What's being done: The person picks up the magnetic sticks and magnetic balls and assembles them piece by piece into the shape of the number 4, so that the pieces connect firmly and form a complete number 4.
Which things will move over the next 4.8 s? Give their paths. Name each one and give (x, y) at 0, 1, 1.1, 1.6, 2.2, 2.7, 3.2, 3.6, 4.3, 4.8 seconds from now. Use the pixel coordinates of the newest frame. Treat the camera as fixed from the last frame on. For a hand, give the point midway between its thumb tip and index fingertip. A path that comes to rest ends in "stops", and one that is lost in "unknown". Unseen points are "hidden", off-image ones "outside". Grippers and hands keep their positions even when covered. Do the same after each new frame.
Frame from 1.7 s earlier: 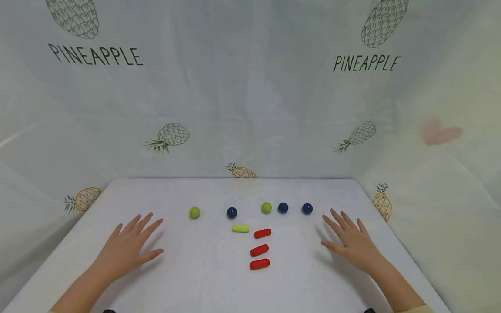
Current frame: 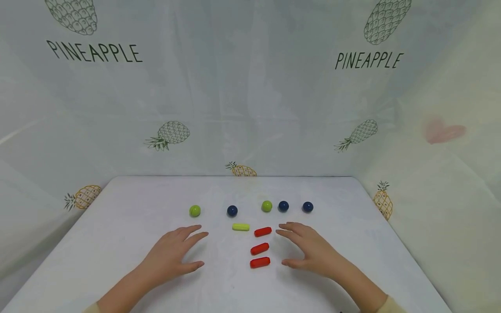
red magnetic stick: (260, 262) (260, 262) (260, 262) (260, 262) (260, 262) (257, 252) (252, 243) (244, 237) (223, 232) (210, 229)
left hand: (204, 252) (231, 266) (233, 267) (239, 270) (241, 269) (236, 259) (223, 243) (211, 231) (196, 217) (191, 212)
right hand: (280, 250) (264, 265) (263, 266) (259, 268) (258, 269) (256, 257) (250, 245) (241, 238) (219, 234) (207, 230)

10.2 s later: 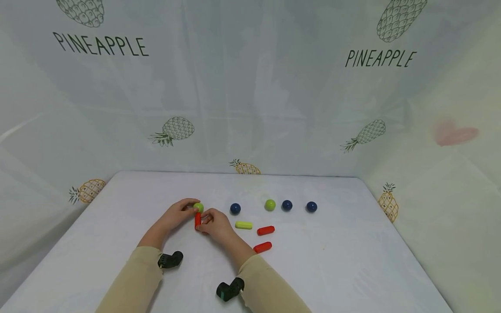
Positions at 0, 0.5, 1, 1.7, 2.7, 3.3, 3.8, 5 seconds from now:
dark blue magnetic ball: (235, 209) (235, 209) (235, 209) (235, 209) (235, 208) (228, 207) (220, 212) (207, 227)
right hand: (197, 226) (198, 226) (204, 216) (225, 205) (232, 209) (226, 209) (217, 213) (201, 232)

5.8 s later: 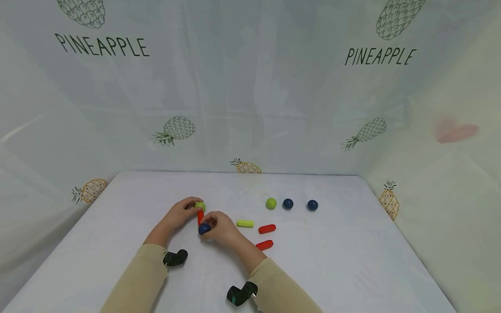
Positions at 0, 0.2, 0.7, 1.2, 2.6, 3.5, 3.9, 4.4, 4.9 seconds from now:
left hand: (200, 207) (201, 207) (201, 207) (201, 207) (201, 213) (202, 218) (203, 220) stops
right hand: (199, 234) (199, 234) (200, 234) (201, 231) (232, 221) (242, 220) (243, 224) stops

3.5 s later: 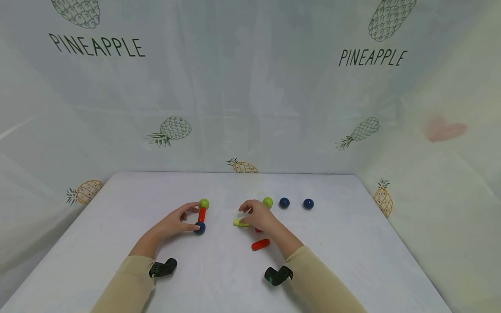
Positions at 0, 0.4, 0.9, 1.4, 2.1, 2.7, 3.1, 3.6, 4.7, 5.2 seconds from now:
yellow-green magnetic stick: (241, 223) (241, 222) (241, 223) (241, 223) (231, 222) (222, 224) (216, 226) (215, 228) (212, 228) (210, 228)
left hand: (199, 218) (200, 220) (201, 223) (201, 223) (201, 226) (200, 228) stops
right hand: (239, 219) (240, 223) (239, 226) (239, 227) (228, 226) (219, 229) (214, 231) (212, 233) stops

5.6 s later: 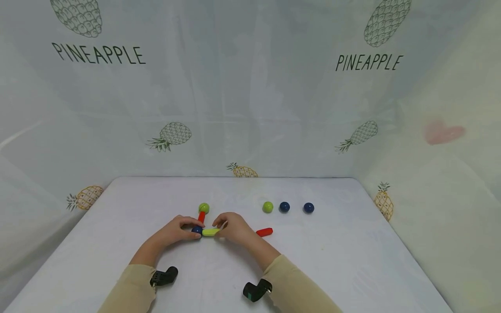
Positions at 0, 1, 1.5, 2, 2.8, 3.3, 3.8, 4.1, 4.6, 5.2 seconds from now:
green magnetic ball: (268, 207) (268, 207) (268, 207) (268, 207) (267, 206) (267, 206) (266, 206) (265, 205) (260, 205) (250, 211)
right hand: (213, 235) (242, 218) (255, 213) (263, 209) (267, 206) (267, 208) (265, 208) (264, 209) (258, 207) (249, 214)

